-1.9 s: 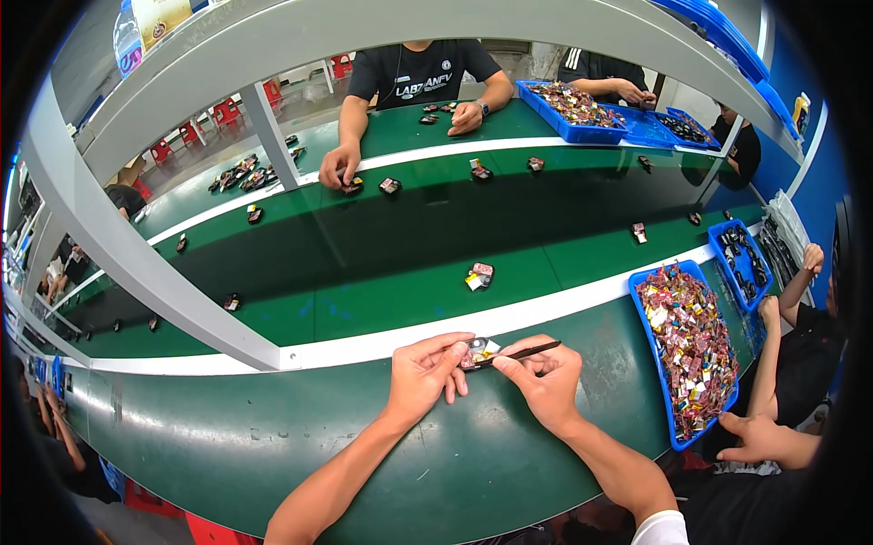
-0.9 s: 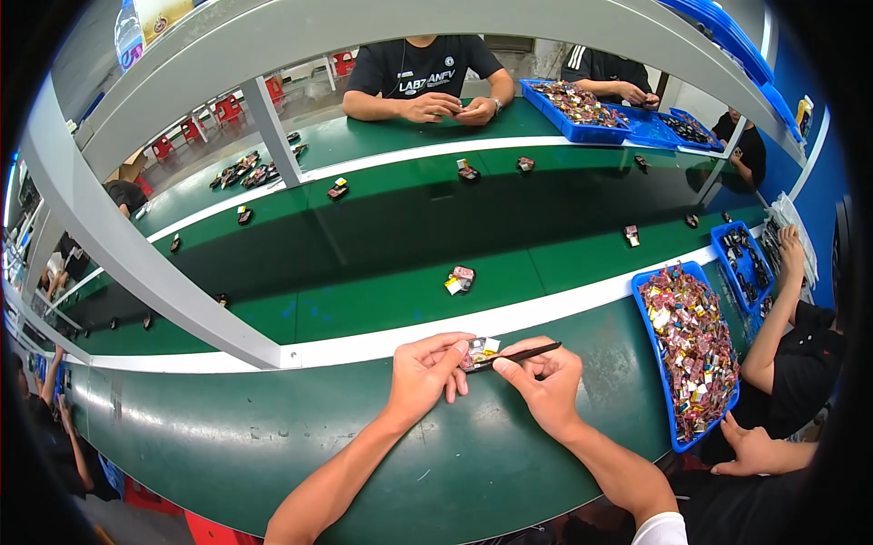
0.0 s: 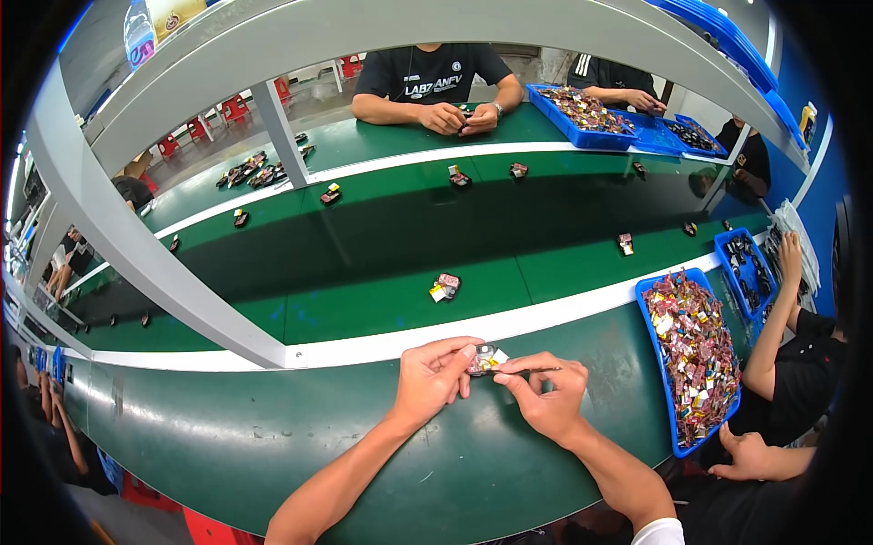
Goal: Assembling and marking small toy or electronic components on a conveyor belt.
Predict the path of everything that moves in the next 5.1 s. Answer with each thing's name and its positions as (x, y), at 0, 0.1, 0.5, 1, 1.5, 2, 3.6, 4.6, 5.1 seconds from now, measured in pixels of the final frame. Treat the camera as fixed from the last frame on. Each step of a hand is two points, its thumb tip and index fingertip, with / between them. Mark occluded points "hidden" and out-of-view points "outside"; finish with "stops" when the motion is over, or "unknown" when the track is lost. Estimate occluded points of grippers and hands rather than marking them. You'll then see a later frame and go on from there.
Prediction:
black tweezers: (525, 371) (525, 371) (519, 376) (511, 377) (508, 376) (518, 361) (526, 349) (523, 354) (528, 350)
small black electronic module with battery: (486, 360) (484, 360) (486, 357) (502, 368) (508, 374) (395, 289) (280, 297) stops
small black electronic module with battery: (445, 287) (445, 287) (445, 287) (445, 287) (445, 287) (445, 287) (499, 365) (488, 357) (489, 358)
left hand: (470, 350)/(480, 343) (470, 350)/(479, 342) (478, 357)/(480, 341) (475, 353)/(477, 341) (476, 350)/(475, 342) (370, 282)/(373, 275) (464, 343)/(458, 344) (475, 347)/(468, 347) (477, 351)/(471, 348)
right hand: (500, 374)/(506, 369) (499, 373)/(506, 369) (496, 375)/(504, 372) (493, 374)/(500, 376) (492, 374)/(498, 374) (501, 361)/(511, 356) (505, 359)/(511, 348) stops

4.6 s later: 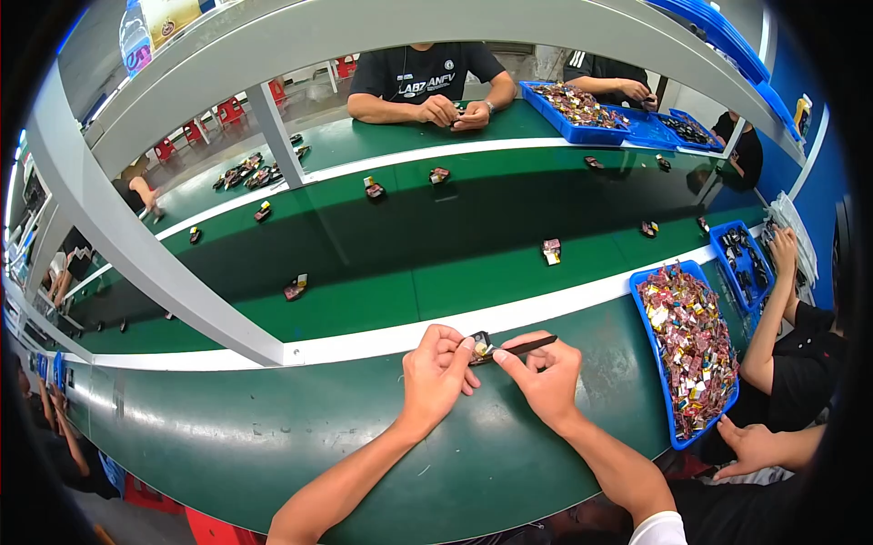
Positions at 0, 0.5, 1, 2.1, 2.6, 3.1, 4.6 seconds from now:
left hand: (471, 342)/(464, 342) (473, 346)/(467, 343) (472, 345)/(474, 334) (467, 345)/(477, 339) (469, 345)/(480, 340) (466, 343)/(477, 338) (379, 245)/(373, 242)

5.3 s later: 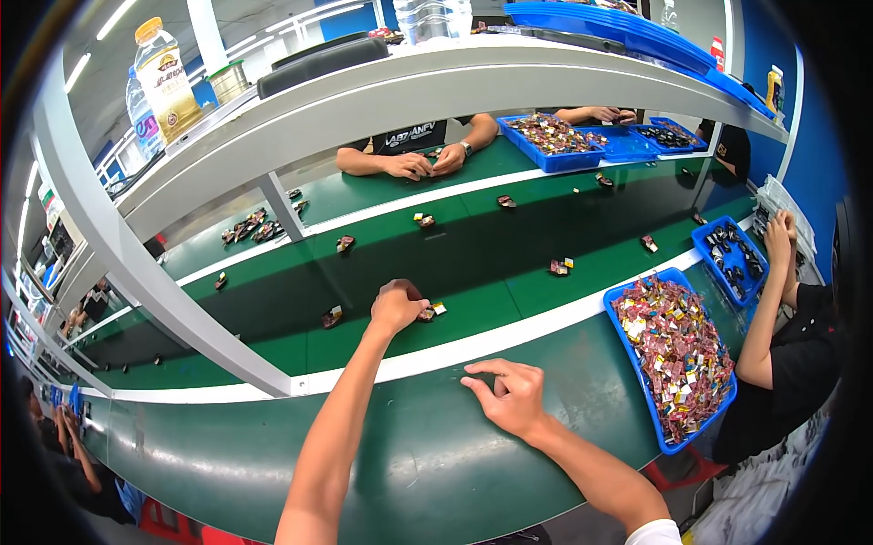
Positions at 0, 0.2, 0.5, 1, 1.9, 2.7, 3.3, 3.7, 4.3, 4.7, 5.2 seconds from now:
small black electronic module with battery: (430, 312) (420, 315) (422, 345) (426, 380) (426, 376) (426, 378) (429, 381) (430, 380) stops
left hand: (423, 304)/(415, 302) (417, 306)/(408, 306) (425, 335)/(421, 337) (445, 375)/(442, 372) (445, 376)/(444, 372) (444, 376)/(446, 375) (449, 380)/(449, 376) (445, 377)/(448, 375) (444, 376)/(447, 372) stops
right hand: (467, 379)/(473, 371) (466, 380)/(472, 371) (474, 373)/(478, 365) (472, 384)/(484, 386) (476, 377)/(483, 371) (476, 380)/(480, 373) stops

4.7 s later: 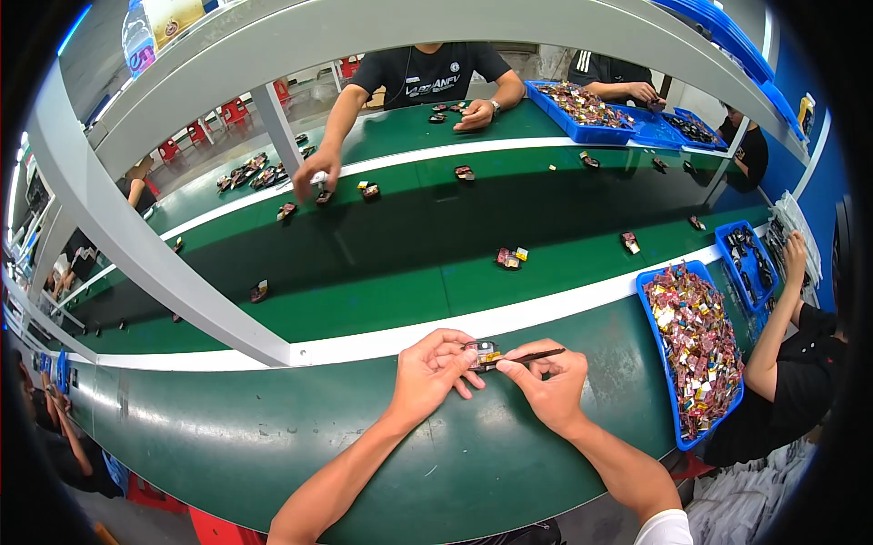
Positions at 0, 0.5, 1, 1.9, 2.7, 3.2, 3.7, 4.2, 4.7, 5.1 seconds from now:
black tweezers: (527, 357) (525, 356) (522, 363) (520, 374) (525, 354) (521, 358) (529, 339) (527, 350) stops
small black electronic module with battery: (486, 356) (482, 355) (484, 356) (488, 360) (385, 280) (334, 287) stops
small black electronic module with battery: (510, 258) (510, 258) (510, 258) (510, 258) (510, 258) (455, 276) (473, 326) (478, 354) (481, 352) (487, 355)
left hand: (471, 350)/(473, 341) (472, 352)/(471, 341) (472, 355)/(473, 343) (472, 354)/(469, 344) (362, 272)/(360, 273) (430, 256)/(427, 256) (439, 304)/(436, 310) (470, 341)/(470, 340) (479, 346)/(479, 343) (482, 353)/(481, 343)
right hand: (504, 363)/(511, 357) (505, 360)/(512, 357) (501, 367)/(509, 366) (500, 373)/(507, 372) (508, 357)/(516, 349) (501, 361)/(507, 354) (514, 347)/(516, 342) (509, 356)/(516, 347) stops

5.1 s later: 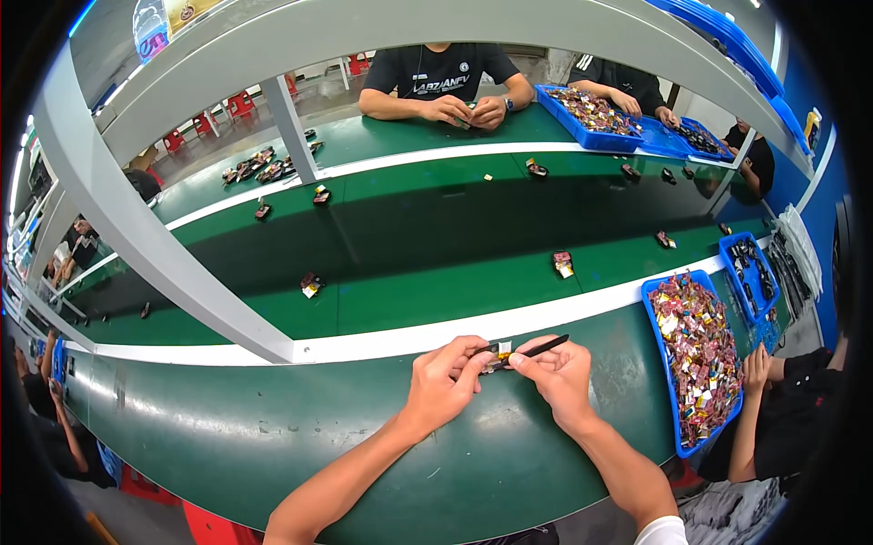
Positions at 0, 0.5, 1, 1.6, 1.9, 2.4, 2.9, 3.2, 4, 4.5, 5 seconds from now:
black tweezers: (535, 350) (534, 351) (538, 356) (532, 363) (532, 364) (528, 364) (528, 371) (527, 370) (529, 371) (524, 373) (521, 375)
left hand: (485, 355)/(485, 346) (484, 356)/(486, 345) (482, 348)/(487, 348) (479, 349)/(484, 347) (479, 348)/(483, 348) (478, 346)/(482, 347) (480, 348)/(483, 348) (472, 342)/(476, 342) (478, 348)/(482, 348) (485, 355)/(486, 344) (486, 354)/(487, 345)
right hand: (515, 360)/(519, 352) (515, 360)/(518, 352) (515, 362)/(522, 355) (510, 366)/(517, 367) (509, 367)/(514, 367) (508, 368)/(516, 370) (506, 373)/(513, 367) (508, 371)/(516, 364) (504, 375)/(512, 368) stops

